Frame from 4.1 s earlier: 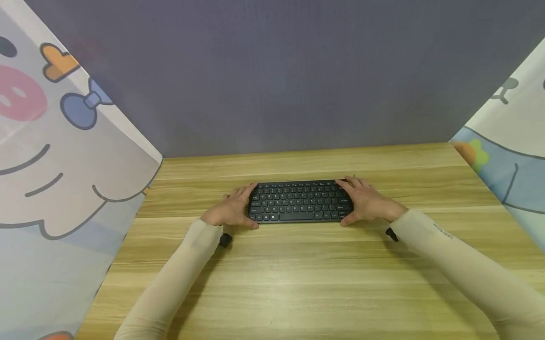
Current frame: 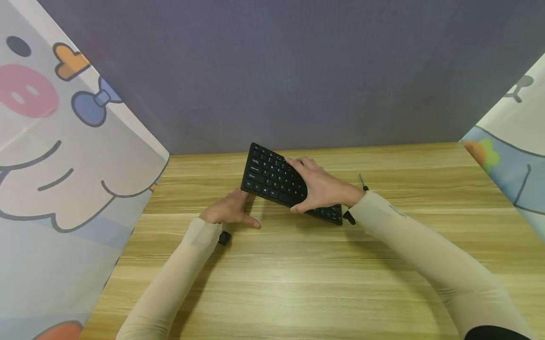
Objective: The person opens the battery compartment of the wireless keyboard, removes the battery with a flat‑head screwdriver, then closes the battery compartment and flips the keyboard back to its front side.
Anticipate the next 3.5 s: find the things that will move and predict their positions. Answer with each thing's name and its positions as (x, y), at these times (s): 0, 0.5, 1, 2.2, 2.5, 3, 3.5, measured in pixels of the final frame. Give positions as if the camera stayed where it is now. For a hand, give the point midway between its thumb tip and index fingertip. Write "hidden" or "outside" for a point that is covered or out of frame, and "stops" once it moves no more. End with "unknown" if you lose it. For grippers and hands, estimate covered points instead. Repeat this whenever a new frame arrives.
black wireless keyboard: (295, 187) (292, 181) (291, 176) stops
left hand: (259, 203) (263, 200) (270, 202) (277, 204) (283, 207) (286, 205) (278, 206)
right hand: (287, 185) (289, 179) (292, 172) (285, 177) (286, 178) (287, 179) (289, 183)

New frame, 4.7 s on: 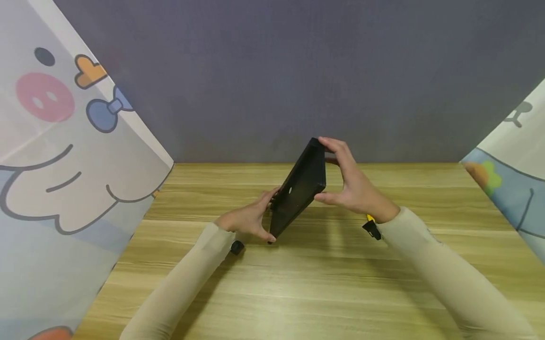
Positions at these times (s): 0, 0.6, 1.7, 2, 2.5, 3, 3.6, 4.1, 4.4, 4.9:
black wireless keyboard: (298, 190) (302, 197) (306, 210) (307, 213) (304, 214) (300, 214) stops
small black battery cover: hidden hidden hidden (337, 189) (335, 193) (332, 194) (330, 201) stops
left hand: (277, 216) (272, 217) (268, 219) (268, 220) (265, 220) (264, 219) stops
right hand: (317, 165) (335, 182) (351, 204) (349, 208) (343, 213) (338, 213) (336, 222) (337, 219) (336, 215) (330, 202)

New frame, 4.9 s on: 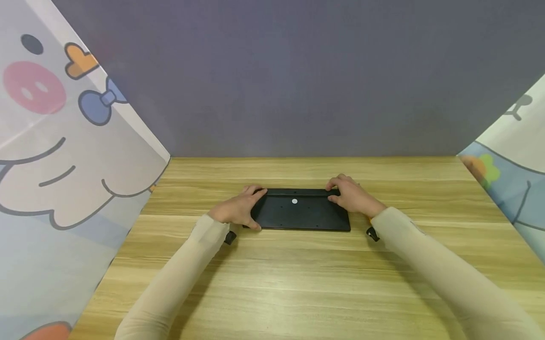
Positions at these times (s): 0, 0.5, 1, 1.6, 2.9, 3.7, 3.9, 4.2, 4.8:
left hand: (263, 211) (260, 195) stops

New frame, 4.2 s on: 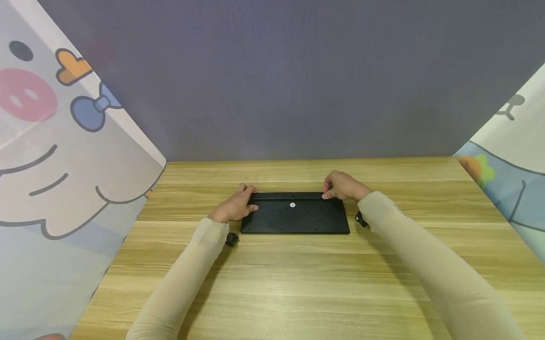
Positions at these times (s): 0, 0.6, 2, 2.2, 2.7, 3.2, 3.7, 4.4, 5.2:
small black battery cover: (325, 195) (328, 195) (328, 195) (326, 193) (324, 190) (332, 181) (338, 179) (334, 182) (333, 184)
right hand: (325, 197) (325, 197) (326, 197) (327, 197) (328, 192) (338, 184) (344, 179) (340, 181) (339, 180)

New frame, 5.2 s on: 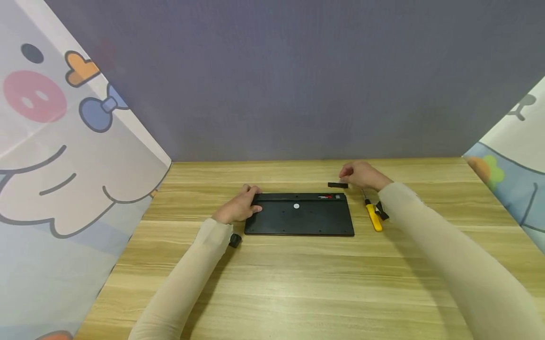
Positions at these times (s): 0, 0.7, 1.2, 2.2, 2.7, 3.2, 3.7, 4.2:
yellow-handled screwdriver: (370, 207) (372, 213) (373, 212) (365, 183) (345, 182) (342, 182) (338, 182) (335, 184)
right hand: (344, 180) (376, 218) (379, 217) (375, 179) (350, 172) (343, 172) (338, 173) (334, 174)

